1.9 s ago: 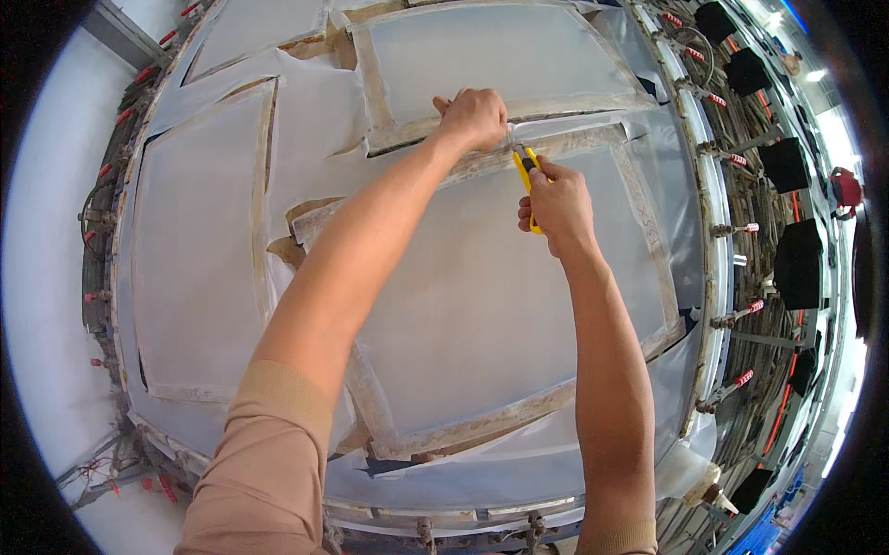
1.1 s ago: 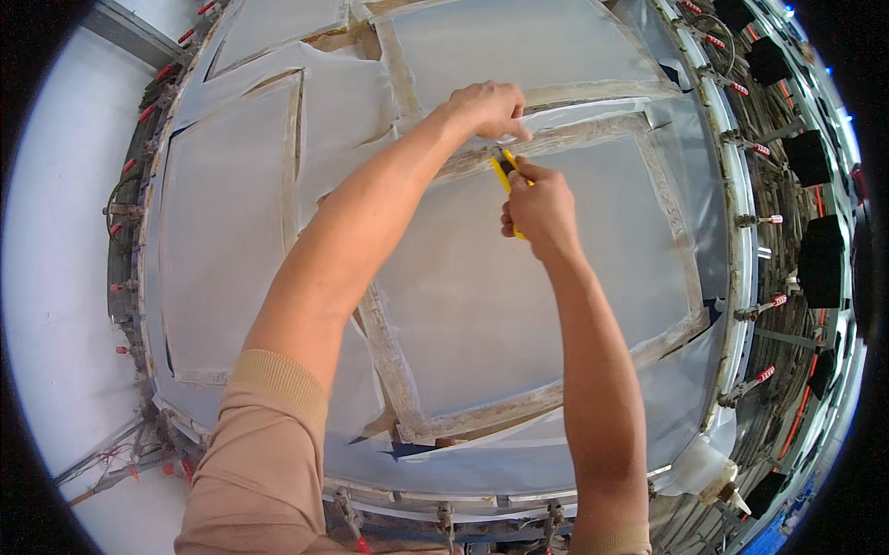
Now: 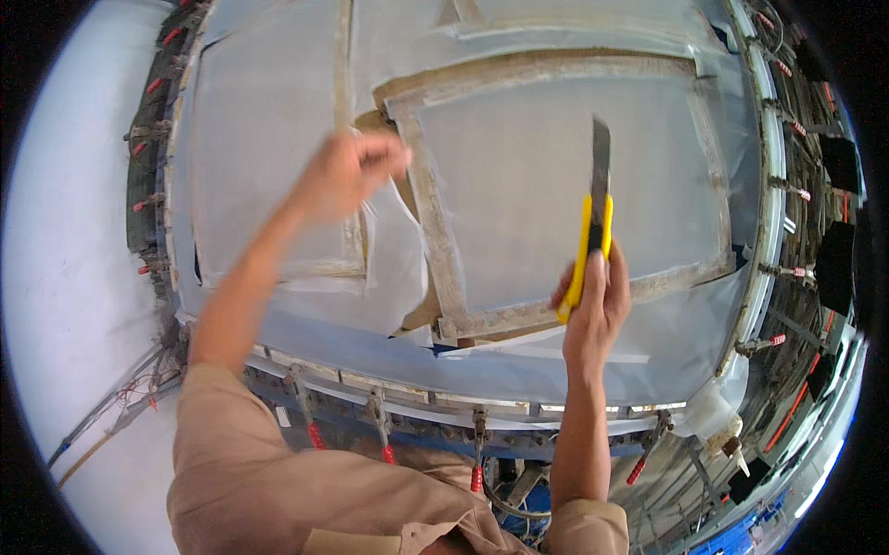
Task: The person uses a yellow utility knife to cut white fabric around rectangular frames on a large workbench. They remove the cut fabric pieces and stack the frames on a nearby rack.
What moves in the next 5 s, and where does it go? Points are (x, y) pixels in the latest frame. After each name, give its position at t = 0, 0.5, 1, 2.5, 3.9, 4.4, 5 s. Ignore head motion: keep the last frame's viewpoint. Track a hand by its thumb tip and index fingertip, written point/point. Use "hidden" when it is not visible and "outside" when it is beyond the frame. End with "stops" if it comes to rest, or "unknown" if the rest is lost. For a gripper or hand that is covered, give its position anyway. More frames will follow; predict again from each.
yellow utility knife: (594, 229) (444, 227) (479, 313) (324, 144) (336, 186) (295, 254) (299, 270)
white mesh fabric offcut: (393, 250) (396, 234) (385, 236) (385, 234) (405, 210) (424, 247) (373, 276)
left hand: (405, 162)/(398, 167) (383, 200)/(387, 194) (392, 203)/(397, 195) (314, 147)/(320, 151) (322, 189)/(335, 182) (283, 273)/(299, 255) (292, 279)/(295, 263)
right hand: (590, 255)/(591, 229) (464, 243)/(460, 224) (489, 318)/(493, 299) (466, 362)/(461, 346) (390, 125)/(396, 116) (447, 148)/(448, 142) (362, 302)/(371, 292)

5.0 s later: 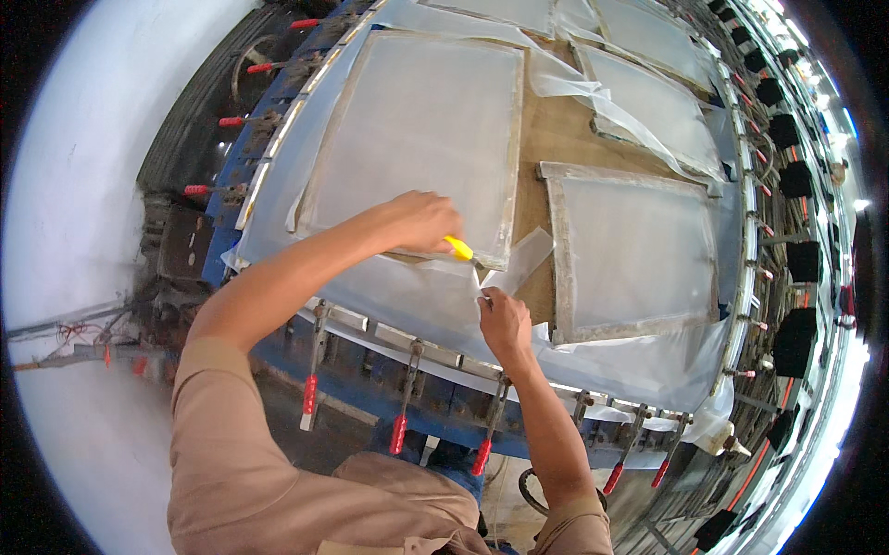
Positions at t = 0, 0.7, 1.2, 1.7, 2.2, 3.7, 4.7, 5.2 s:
yellow utility knife: (458, 248) (329, 235) (525, 290) (678, 307) (692, 316) (183, 419) (115, 170) (186, 68)
white mesh fabric offcut: (507, 277) (484, 282) (522, 325) (640, 358) (636, 366) (482, 300) (482, 300) (337, 161)
left hand: (451, 254)/(450, 242) (313, 245)/(323, 231) (512, 297)/(513, 277) (675, 309)/(675, 299) (692, 313)/(691, 307) (179, 423)/(183, 413) (111, 173)/(120, 166) (181, 68)/(191, 65)
right hand: (483, 300)/(487, 295) (480, 313)/(479, 305) (611, 358)/(610, 347) (688, 338)/(690, 333) (691, 335)/(691, 333) (309, 419)/(316, 394) (220, 241)/(235, 229) (345, 150)/(362, 165)

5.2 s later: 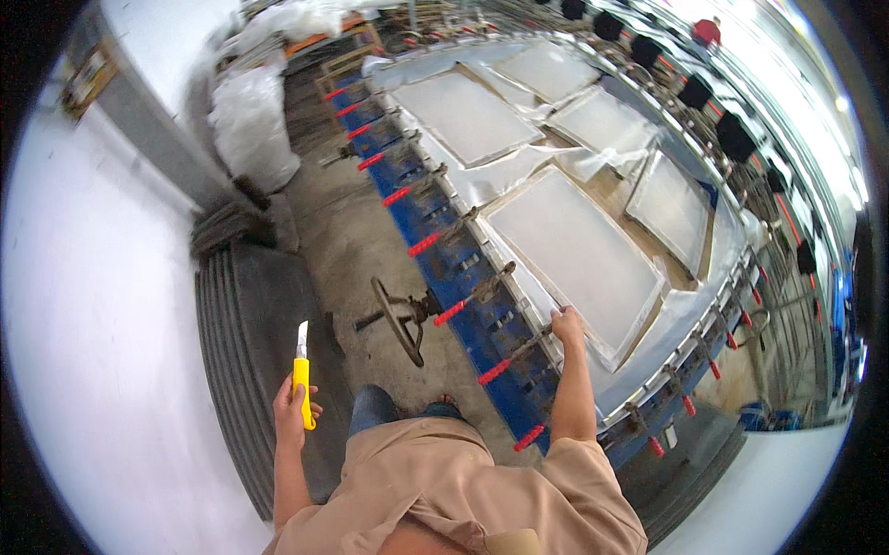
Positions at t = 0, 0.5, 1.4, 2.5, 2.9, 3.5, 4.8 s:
yellow utility knife: (301, 380) (338, 174) (539, 271) (473, 198) (438, 178) (368, 121) (519, 139)
white mesh fabric offcut: (556, 322) (484, 146) (520, 155) (508, 153) (508, 153) (511, 160) (522, 170)
left hand: (300, 385)/(300, 373) (330, 179)/(339, 172) (530, 266)/(538, 270) (467, 197)/(476, 202) (431, 175)/(443, 181) (362, 121)/(371, 123) (513, 136)/(513, 141)
right hand: (553, 311)/(564, 310) (550, 319)/(564, 321) (548, 336)/(557, 336) (564, 328)/(565, 329) (498, 234)/(506, 236) (471, 188)/(486, 186) (539, 164)/(540, 164)

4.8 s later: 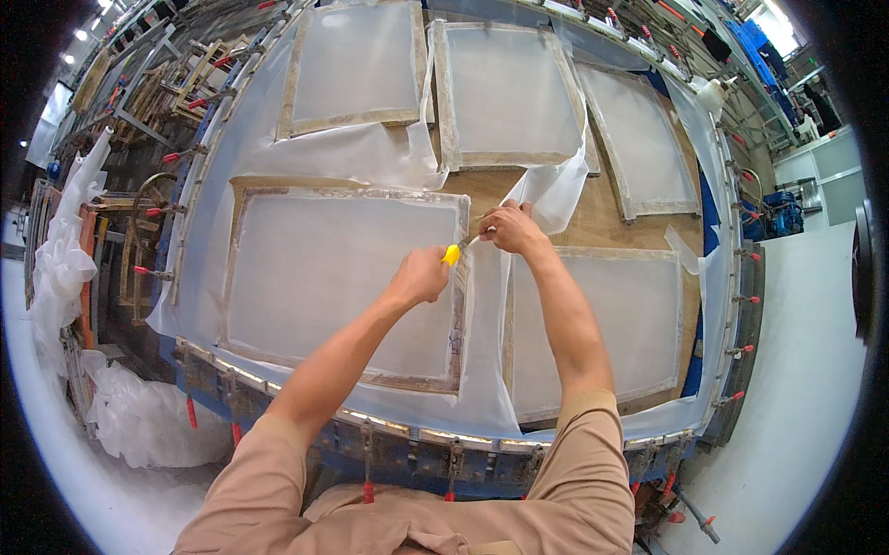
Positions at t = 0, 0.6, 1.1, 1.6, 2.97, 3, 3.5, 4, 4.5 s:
yellow utility knife: (453, 255) (422, 288) (496, 345) (569, 370) (438, 326) (418, 328) (353, 376) (294, 344) (241, 310)
white mesh fabric offcut: (486, 284) (491, 300) (491, 300) (486, 327) (483, 331) (483, 331) (490, 340) (497, 313) (502, 295)
left hand: (445, 261)/(443, 261) (424, 304)/(424, 287) (478, 369)/(491, 342) (477, 291)/(497, 289) (435, 348)/(444, 327) (416, 341)/(422, 321) (341, 378)/(340, 369) (257, 353)/(259, 351) (237, 340)/(231, 311)
right hand: (487, 241)/(486, 237) (511, 212)/(510, 202) (501, 385)/(507, 374) (569, 383)/(570, 374) (453, 382)/(465, 352) (419, 383)/(426, 354) (414, 409)/(419, 400) (433, 404)/(434, 398) (266, 334)/(270, 337)

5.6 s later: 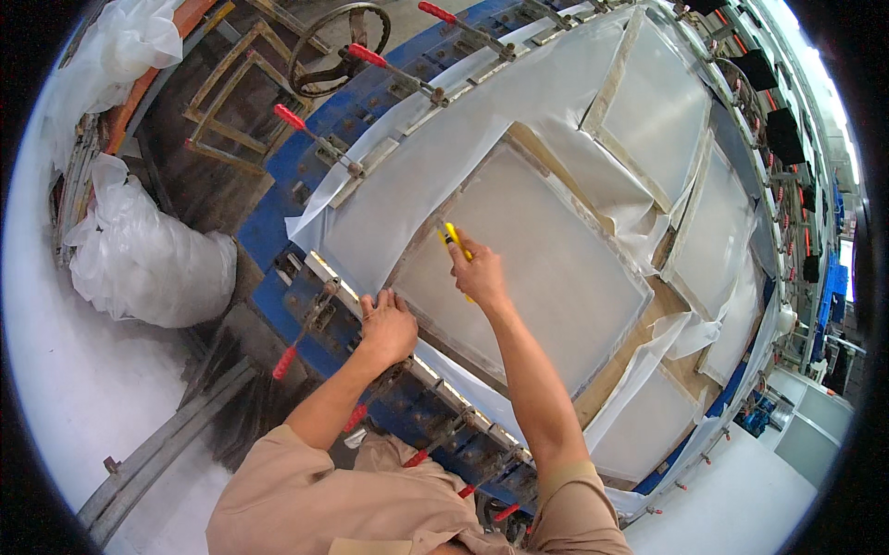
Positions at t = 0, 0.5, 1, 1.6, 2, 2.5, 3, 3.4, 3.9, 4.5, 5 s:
yellow utility knife: (453, 241) (424, 280) (563, 337) (586, 391) (634, 353) (600, 256) (611, 262) (655, 334) (578, 382) (629, 453) (582, 450)
mesh screen frame with yellow-stained edge: (525, 271) (525, 271) (527, 278) (540, 291) (548, 301) (548, 301) (548, 301) (548, 301) (527, 282) (506, 266) (460, 196)
wooden mesh screen frame: (647, 423) (647, 423) (647, 423) (647, 423) (647, 423) (647, 423) (647, 423) (647, 423) (647, 423) (647, 423) (631, 415)
white mesh fabric offcut: (632, 375) (632, 375) (632, 375) (632, 375) (632, 375) (621, 212) (626, 215) (632, 217) (617, 398) stops
left hand: (405, 318)/(396, 301) (415, 333)/(407, 331) (406, 289)/(394, 276) (425, 257)/(401, 246) (564, 233)/(575, 226) (602, 198)/(600, 197) (604, 198)/(604, 200) (602, 191)/(615, 188) (386, 245)/(372, 228) (390, 223)/(373, 229) (279, 352)/(302, 348)
right hand: (453, 246)/(457, 231) (422, 285)/(424, 268) (545, 342)/(548, 349) (577, 385)/(576, 393) (626, 359)/(635, 351) (589, 273)/(603, 253) (604, 277)/(610, 264) (646, 341)/(658, 335) (573, 378)/(569, 384) (624, 446)/(621, 447) (572, 439)/(571, 445)

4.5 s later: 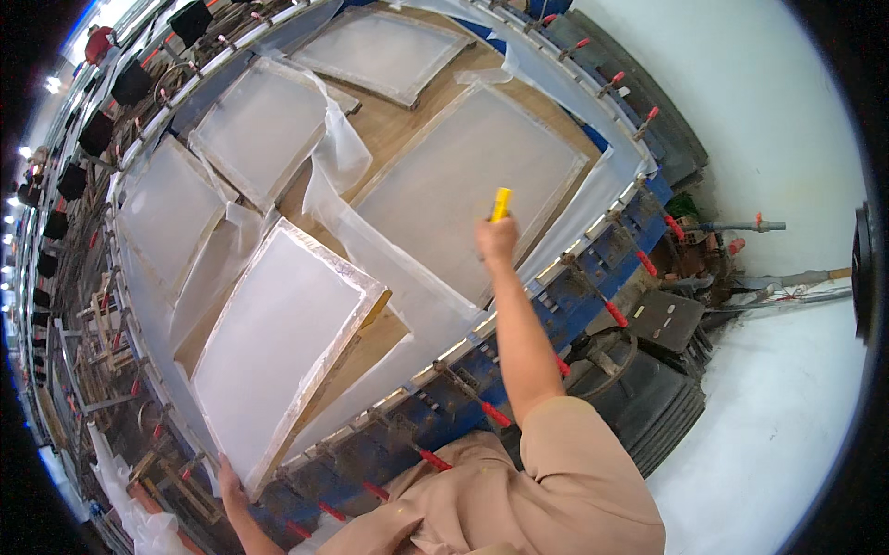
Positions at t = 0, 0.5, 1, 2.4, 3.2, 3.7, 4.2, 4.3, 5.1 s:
yellow utility knife: (500, 207) (514, 254) (494, 261) (512, 204) (299, 516) (130, 504) (72, 436) (64, 398) (45, 281)
mesh screen frame with yellow-stained edge: (281, 354) (210, 405) (162, 469) outside hidden hidden hidden hidden hidden
wooden mesh screen frame: (469, 191) (472, 190) (461, 178) (450, 126) (69, 365) hidden hidden hidden (41, 282)
left hand: (217, 451)/(235, 452) (279, 530)/(291, 516) (286, 527)/(291, 516) outside outside unknown
right hand: (483, 219)/(486, 222) (490, 272)/(505, 270) (472, 276)/(484, 274) (495, 179)/(487, 178) (248, 508)/(258, 477) (116, 497)/(123, 490) (67, 433)/(70, 428) (59, 396)/(62, 390) (46, 286)/(47, 281)

